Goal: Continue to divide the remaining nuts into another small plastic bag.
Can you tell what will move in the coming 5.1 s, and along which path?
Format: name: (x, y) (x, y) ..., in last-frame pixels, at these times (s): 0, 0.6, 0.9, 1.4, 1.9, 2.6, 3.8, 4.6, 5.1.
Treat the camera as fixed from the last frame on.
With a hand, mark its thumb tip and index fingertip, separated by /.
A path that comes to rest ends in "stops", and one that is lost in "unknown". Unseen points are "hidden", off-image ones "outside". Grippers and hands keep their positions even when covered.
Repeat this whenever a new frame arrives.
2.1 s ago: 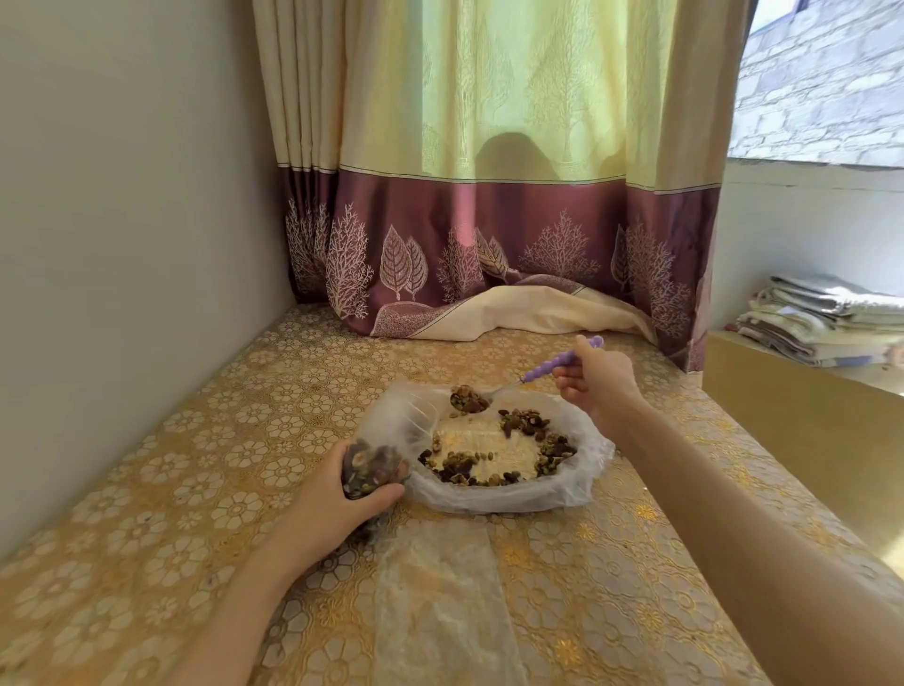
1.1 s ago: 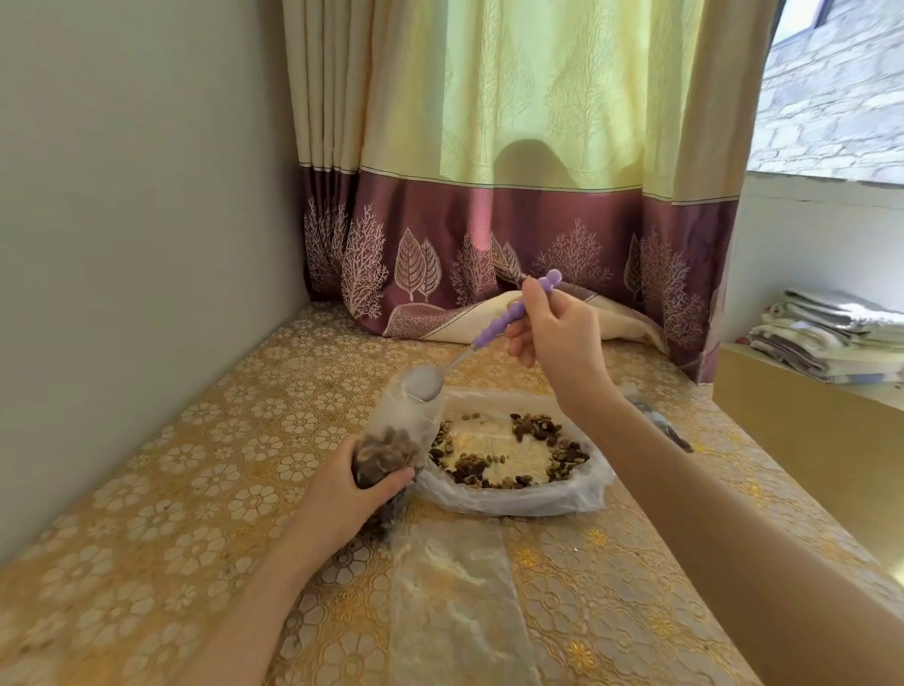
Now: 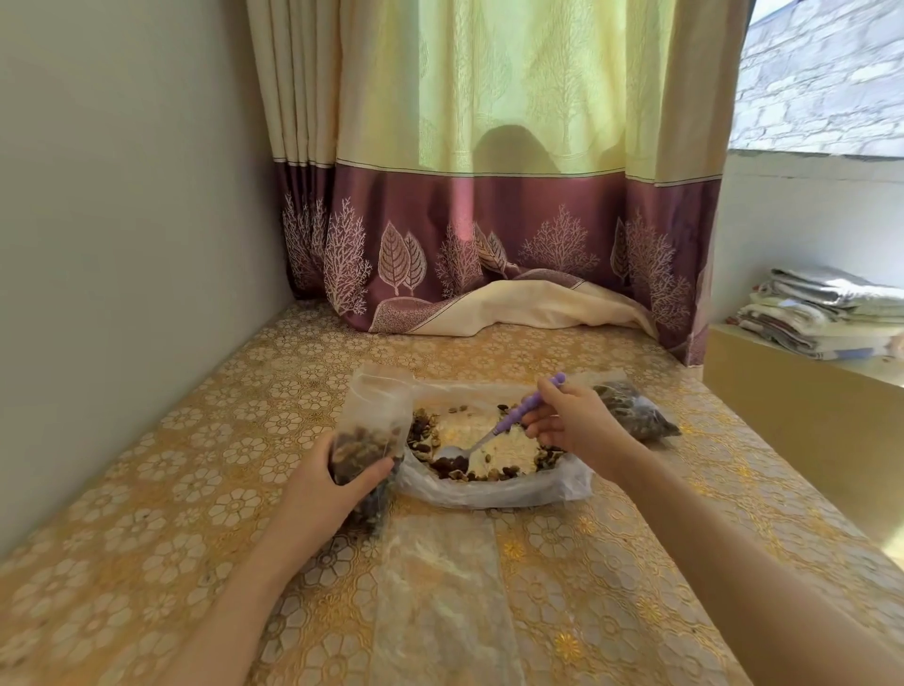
metal spoon with purple handle: (500, 426) (511, 420) (519, 375) (444, 336) (501, 336) (567, 418) (472, 366) (548, 378) (559, 405)
right hand: (534, 379)/(524, 408) (553, 387)/(539, 404) (565, 342)/(549, 359) (480, 276)/(467, 312) (551, 293)/(531, 320) (605, 411)/(578, 421) (524, 338)/(501, 364) (591, 337)/(572, 358) (583, 351)/(570, 372)

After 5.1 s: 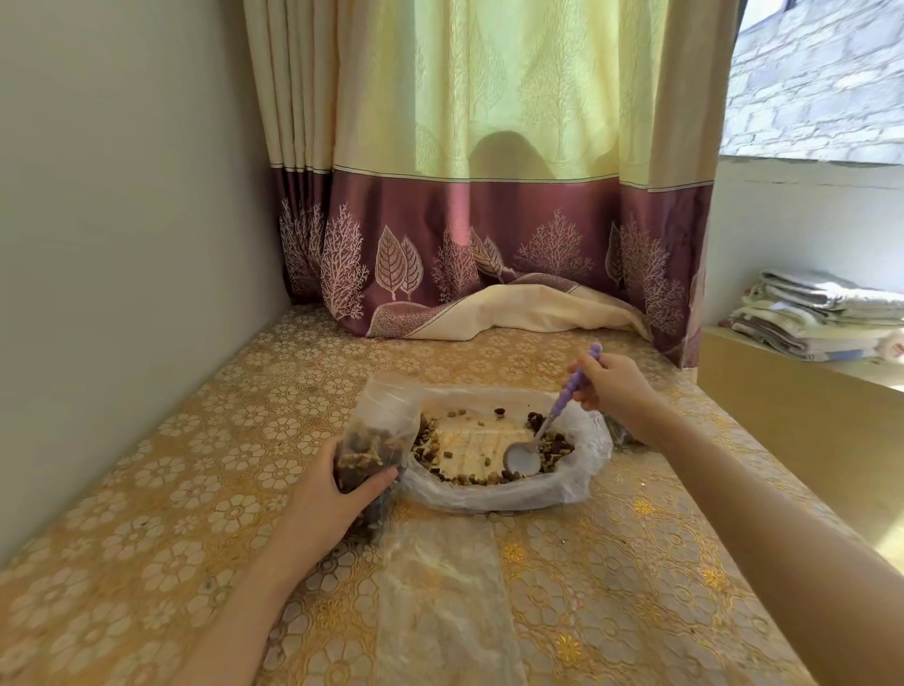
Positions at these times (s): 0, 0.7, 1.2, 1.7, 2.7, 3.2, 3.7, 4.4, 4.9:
metal spoon with purple handle: (557, 409) (541, 438) (532, 399) (454, 334) (544, 396) (562, 430) (512, 448) (507, 347) (422, 329)
right hand: (580, 355)/(568, 376) (562, 396)/(557, 420) (568, 376)/(555, 382) (488, 279)/(474, 309) (582, 349)/(567, 372) (596, 383)/(582, 405) (550, 403)/(536, 430) (555, 312)/(536, 333) (462, 272)/(452, 302)

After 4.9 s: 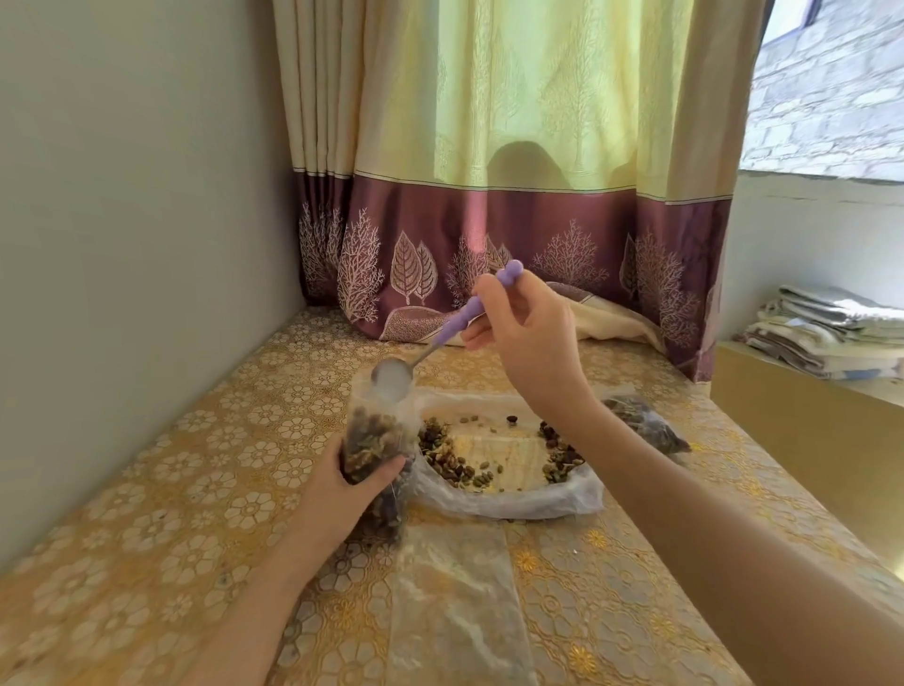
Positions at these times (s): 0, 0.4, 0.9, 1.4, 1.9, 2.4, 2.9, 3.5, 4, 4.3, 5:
metal spoon with purple handle: (444, 334) (535, 398) (563, 441) (502, 454) (494, 458) (515, 416) (467, 374) (532, 417) (487, 434) (489, 442) (509, 411)
small clear zip bag of nuts: (377, 453) (372, 450) (375, 449) (378, 451) (384, 452) (388, 452) (384, 448) (361, 440) (364, 442) stops
left hand: (406, 461)/(379, 435) (404, 461)/(366, 423) (407, 461)/(373, 424) (409, 461)/(375, 423) (417, 473)/(384, 431) (406, 488)/(383, 429) (410, 487)/(383, 441) (395, 470)/(351, 417) (386, 471)/(362, 420) (387, 468)/(358, 417) (391, 472)/(368, 431)
right hand: (485, 279)/(474, 308) (590, 360)/(564, 384) (606, 395)/(586, 420) (534, 426)/(536, 451) (541, 436)/(521, 463) (568, 407)/(551, 421) (526, 359)/(508, 365) (568, 392)/(555, 412) (527, 419)/(513, 434) (530, 428)/(517, 435) (554, 405)/(540, 416)

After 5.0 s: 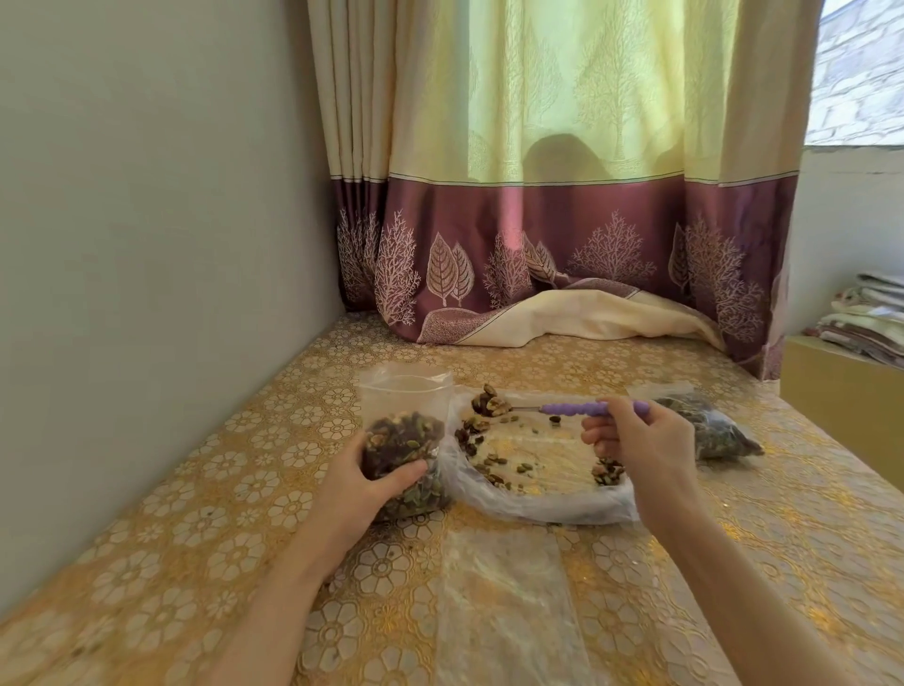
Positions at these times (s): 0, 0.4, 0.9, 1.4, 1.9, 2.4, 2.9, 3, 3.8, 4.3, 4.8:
metal spoon with purple handle: (555, 409) (504, 351) (492, 355) (591, 420) (566, 458) (551, 450) (548, 357) (525, 349) (572, 403) (615, 435) (610, 435)
left hand: (431, 470)/(407, 430) (431, 467)/(406, 427) (429, 466)/(407, 426) (431, 463)/(407, 432) (431, 463)/(409, 430) (431, 464)/(407, 427) (434, 466)/(407, 428) (434, 465)/(406, 429) (425, 450)/(396, 423) stops
right hand: (605, 401)/(589, 413) (567, 337)/(549, 349) (556, 349)/(537, 343) (641, 383)/(623, 407) (617, 424)/(595, 447) (607, 433)/(582, 448) (615, 343)/(590, 355) (592, 333)/(567, 343) (621, 368)/(602, 389) (659, 388)/(655, 419) (658, 390)/(639, 413)

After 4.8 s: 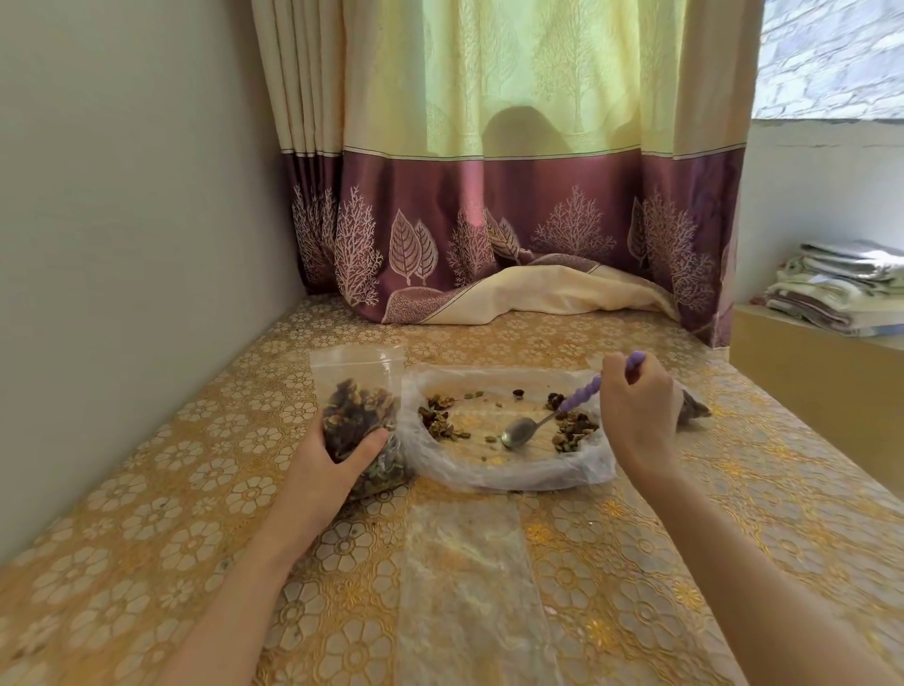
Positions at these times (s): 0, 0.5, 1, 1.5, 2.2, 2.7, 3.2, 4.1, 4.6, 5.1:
metal spoon with purple handle: (568, 405) (530, 408) (487, 413) (524, 351) (469, 311) (599, 441) (644, 452) (642, 432) (636, 435) (504, 340)
left hand: (386, 429)/(356, 404) (386, 430)/(352, 402) (387, 430)/(356, 402) (399, 446)/(367, 406) (400, 444)/(371, 407) (396, 441)/(364, 404) (398, 442)/(367, 404) (398, 443)/(368, 405) (397, 443)/(368, 405) (400, 449)/(379, 408)
right hand: (612, 359)/(595, 382) (575, 373)/(565, 400) (537, 396)/(508, 411) (587, 339)/(559, 356) (549, 293)/(530, 305) (660, 396)/(628, 431) (689, 414)/(660, 442) (670, 422)/(649, 424) (659, 429)/(642, 431) (577, 321)/(551, 339)

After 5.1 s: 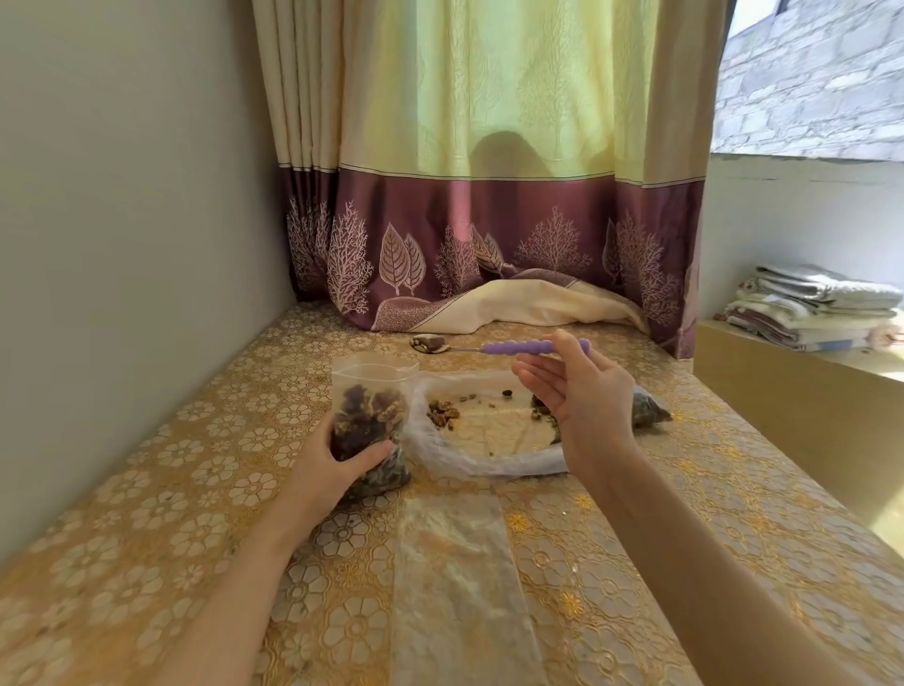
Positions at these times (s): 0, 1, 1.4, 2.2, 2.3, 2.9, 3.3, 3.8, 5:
metal spoon with purple handle: (494, 348) (571, 437) (579, 443) stops
small clear zip bag of nuts: (371, 427) (428, 434) (443, 439) (469, 489) (468, 490) (483, 491) stops
left hand: (395, 445)/(374, 408) (451, 465)/(431, 410) (464, 467)/(444, 413) (490, 475)/(485, 425) (487, 457)/(486, 424) (449, 435)/(465, 423) (442, 437)/(443, 434) (441, 427)/(446, 425) (458, 433)/(460, 435)
right hand: (553, 333)/(531, 348) (617, 437)/(597, 442) (597, 425)/(614, 415) (480, 473)/(471, 440) (480, 459)/(471, 434) (530, 431)/(512, 420) (536, 430)/(516, 433) (530, 421)/(523, 432) (516, 430)/(518, 439)

